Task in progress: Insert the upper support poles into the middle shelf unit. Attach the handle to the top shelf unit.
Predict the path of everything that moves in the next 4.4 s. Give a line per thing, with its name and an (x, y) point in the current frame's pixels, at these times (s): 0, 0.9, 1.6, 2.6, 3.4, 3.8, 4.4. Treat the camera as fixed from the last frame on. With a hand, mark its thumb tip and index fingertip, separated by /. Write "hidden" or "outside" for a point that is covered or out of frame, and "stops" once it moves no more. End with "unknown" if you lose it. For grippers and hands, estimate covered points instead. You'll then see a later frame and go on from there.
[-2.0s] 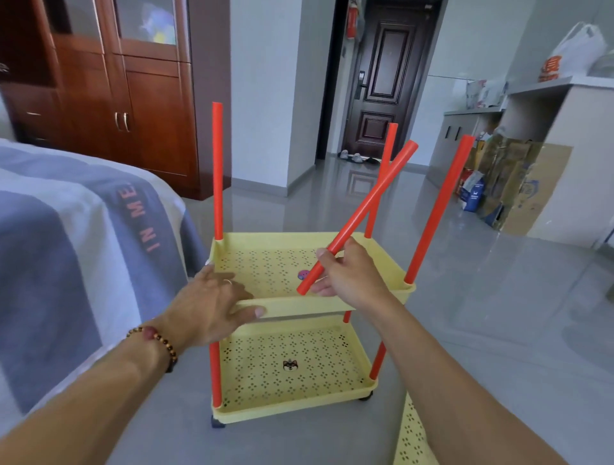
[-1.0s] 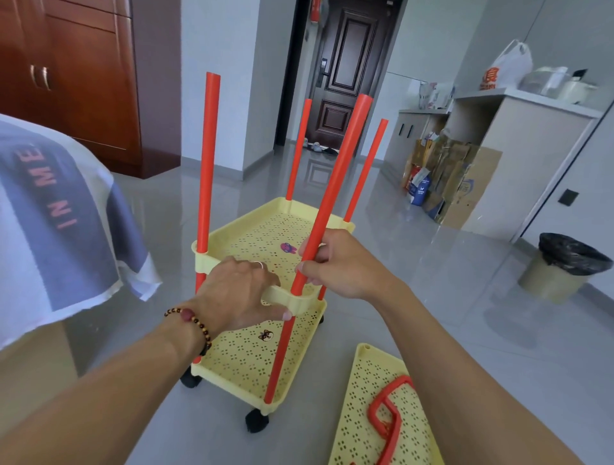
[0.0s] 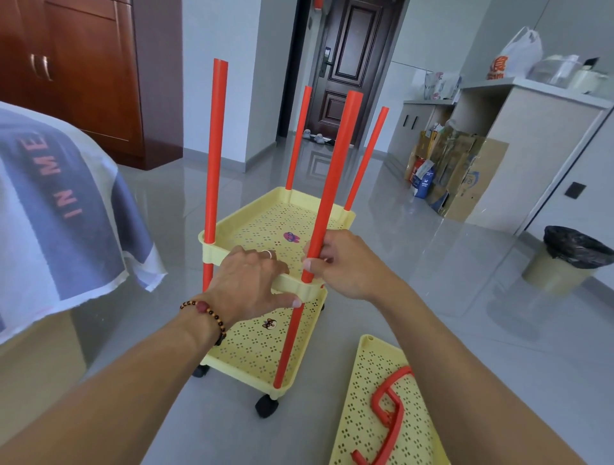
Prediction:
yellow wheeled shelf cart with red poles: (273, 259) (305, 310) stops
yellow top tray with tiger sticker: (386, 407) (386, 407) (386, 407) outside outside outside (372, 462)
red U-shaped handle: (393, 431) (393, 431) (393, 431) (496, 425) (478, 454) (475, 460) (470, 456)
red U-shaped handle: (386, 384) (386, 384) (386, 384) (414, 448) outside stops
left hand: (307, 300)/(285, 272) (292, 348)/(307, 305) outside/(368, 427) outside/(404, 423) outside/(402, 438) outside/(399, 438) outside/(399, 442)
right hand: (302, 261)/(298, 251) (343, 257)/(348, 247) outside/(379, 439) (473, 391)/(464, 391) (456, 417)/(447, 418) (451, 423)/(444, 432) (431, 420)/(438, 419)

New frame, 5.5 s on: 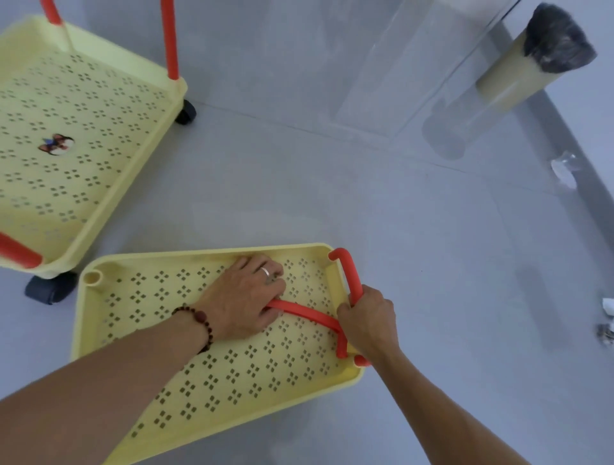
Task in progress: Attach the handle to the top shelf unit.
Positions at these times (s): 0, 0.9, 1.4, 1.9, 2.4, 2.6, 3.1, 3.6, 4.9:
yellow top tray with tiger sticker: (216, 340) (261, 353) (232, 315) (224, 324) (225, 321) (227, 320) (229, 321) (231, 324) (242, 309)
red U-shaped handle: (357, 302) (277, 219) (86, 325) (81, 327) (85, 319) (85, 319) (85, 319) (85, 319) (96, 314)
red U-shaped handle: (305, 312) (370, 326) (402, 343) (386, 277) (371, 283) (369, 282) (359, 287) (367, 292) (366, 302)
left hand: (279, 309)/(272, 297) (188, 350)/(212, 330) (251, 398)/(270, 357) (276, 353)/(282, 303) (276, 356)/(285, 286) (275, 358)/(286, 286) (274, 361)/(288, 285) (275, 364)/(290, 274) (279, 358)/(276, 314)
right hand: (351, 307)/(347, 307) (368, 328)/(357, 331) (405, 319)/(397, 323) (385, 258)/(385, 260) (359, 261)/(360, 258) (354, 261)/(357, 257) (347, 265)/(353, 271) (326, 250)/(338, 255) (355, 305)/(359, 304)

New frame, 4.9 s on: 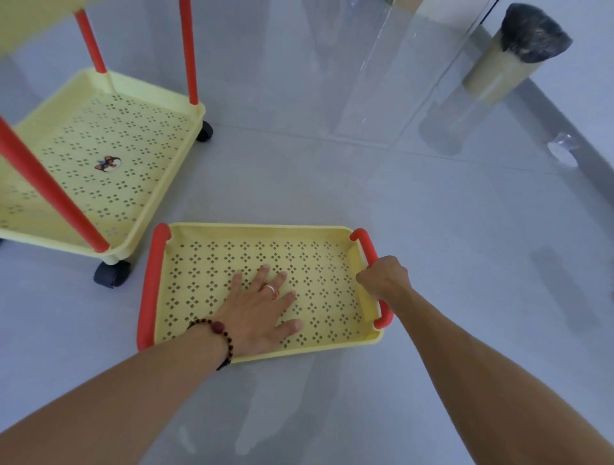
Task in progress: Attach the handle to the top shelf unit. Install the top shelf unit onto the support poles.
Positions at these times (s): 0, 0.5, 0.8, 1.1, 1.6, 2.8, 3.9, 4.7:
yellow wheeled shelf cart with red poles: (91, 115) (91, 115) (91, 115) (91, 115) (91, 115) outside hidden hidden
yellow top tray with tiger sticker: (266, 288) (320, 161) outside outside hidden hidden hidden hidden
red U-shaped handle: (152, 286) outside outside hidden hidden hidden hidden hidden
red U-shaped handle: (376, 276) (430, 240) (486, 103) outside hidden hidden hidden hidden
left hand: (302, 322)/(296, 290) (323, 293)/(347, 243) (426, 153)/(402, 124) outside unknown
right hand: (365, 278)/(369, 277) (433, 222)/(433, 217) (509, 68)/(477, 107) outside unknown

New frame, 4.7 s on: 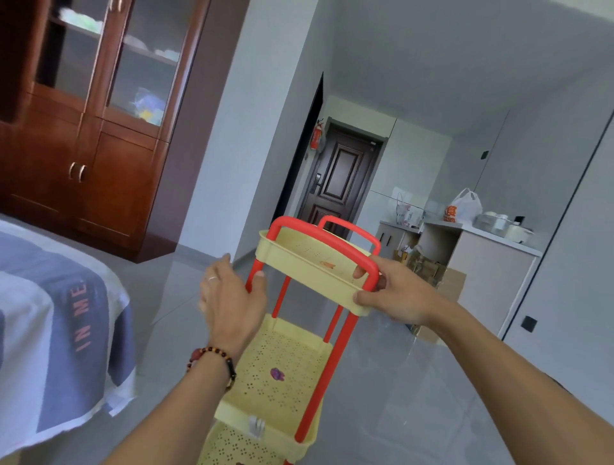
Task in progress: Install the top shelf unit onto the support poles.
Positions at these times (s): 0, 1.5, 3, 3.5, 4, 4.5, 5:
yellow wheeled shelf cart with red poles: (276, 379) (310, 399) (310, 386) (320, 391) (360, 396) (364, 407) (368, 415)
red support pole: (327, 376) (327, 376) (327, 376) (396, 381) (459, 380) (443, 365) (424, 362)
yellow top tray with tiger sticker: (319, 268) (352, 276) (346, 276) (359, 283) (380, 283) (403, 297) (420, 307)
red U-shaped handle: (352, 227) (337, 231) (342, 224) (347, 236) (343, 236) (329, 242) (343, 252)
red U-shaped handle: (326, 238) (389, 259) (360, 254) (375, 260) (463, 291) (494, 295) (490, 293)
left hand: (258, 272)/(239, 260) (323, 302)/(328, 287) (299, 289)/(303, 296) (321, 295)/(323, 305) (334, 314)/(328, 302) (319, 296)/(293, 269) (346, 312)/(336, 277)
right hand: (353, 300)/(355, 281) (336, 266)/(336, 282) (402, 278)/(391, 270) (399, 283)/(390, 264) (446, 317)/(441, 308) (408, 292)/(414, 312) (332, 279)/(349, 297)

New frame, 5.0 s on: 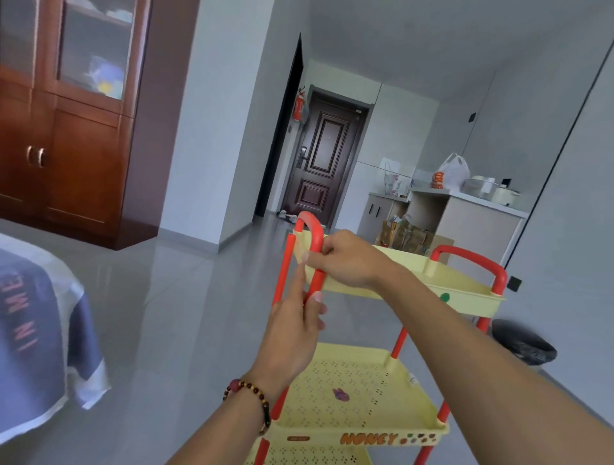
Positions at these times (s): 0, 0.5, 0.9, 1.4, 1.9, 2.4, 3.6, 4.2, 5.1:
yellow wheeled shelf cart with red poles: (343, 395) (345, 397) (346, 398) (349, 400) (344, 400) (344, 402) (334, 401) (339, 395) (360, 412)
red support pole: (402, 336) (398, 324) (403, 324) (404, 325) (396, 325) (393, 326) (372, 327) (364, 324) (376, 315)
yellow top tray with tiger sticker: (398, 276) (389, 268) (388, 268) (388, 270) (387, 270) (384, 272) (377, 272) (377, 269) (423, 294)
red U-shaped handle: (312, 222) (332, 210) (332, 209) (334, 210) (334, 211) (335, 212) (338, 215) (345, 220) (437, 259)
red U-shaped handle: (472, 256) (475, 260) (478, 260) (479, 261) (476, 263) (495, 270) (459, 266) (445, 258) hidden
left hand: (318, 288)/(306, 251) (327, 295)/(333, 294) (331, 295)/(338, 294) (336, 295)/(341, 287) (335, 295)/(340, 291) (343, 299)/(344, 297) (348, 300)/(350, 307) (365, 302)/(359, 315) (330, 278)/(346, 270)
right hand: (301, 252)/(321, 271) (333, 241)/(345, 260) (332, 238)/(345, 262) (333, 243)/(357, 267) (334, 246)/(357, 266) (338, 247)/(357, 266) (346, 255)/(348, 268) (349, 264)/(358, 281) (360, 276)/(358, 253)

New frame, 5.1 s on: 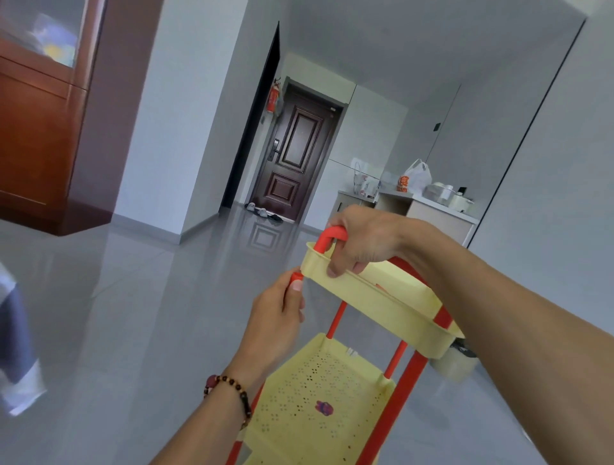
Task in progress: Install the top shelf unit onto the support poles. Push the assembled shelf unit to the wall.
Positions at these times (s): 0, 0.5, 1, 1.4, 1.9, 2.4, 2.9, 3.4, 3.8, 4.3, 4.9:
yellow wheeled shelf cart with red poles: (319, 410) (318, 411) (318, 410) (314, 404) (339, 359) (380, 312) (375, 284) (275, 233) (229, 197) (193, 170) (169, 153)
red support pole: (339, 316) (331, 314) (326, 317) (337, 322) hidden hidden hidden hidden hidden hidden hidden
yellow top tray with tiger sticker: (384, 295) (390, 298) (380, 299) (363, 286) (369, 274) (367, 260) (358, 258) (276, 216) (230, 186) (197, 164) (173, 147)
red U-shaped handle: (398, 263) (406, 266) (394, 269) (357, 250) (298, 248) (276, 226) (267, 210) (199, 177) (173, 154) (155, 143) (142, 129)
red U-shaped handle: hidden hidden hidden hidden (443, 236) (447, 245) (439, 258) (349, 219) (287, 194) (239, 168) (205, 154)
left hand: (296, 278)/(312, 270) (307, 286)/(319, 288) (309, 291)/(318, 300) (283, 274)/(287, 295) (295, 203)/(301, 230) (291, 232)/(277, 223) (260, 226)/(254, 216) (213, 194)/(194, 182) (183, 178)/(168, 161) (169, 158)/(154, 137) (153, 145)/(152, 141)
right hand: (326, 277)/(325, 254) (335, 281)/(328, 262) (328, 288)/(319, 270) (309, 249)/(321, 251) (301, 201)/(302, 238) (444, 273)/(448, 282) (437, 283)/(442, 289) (348, 239)/(349, 243) (285, 205)/(285, 210) (238, 180)/(238, 186) (202, 158)/(210, 157)

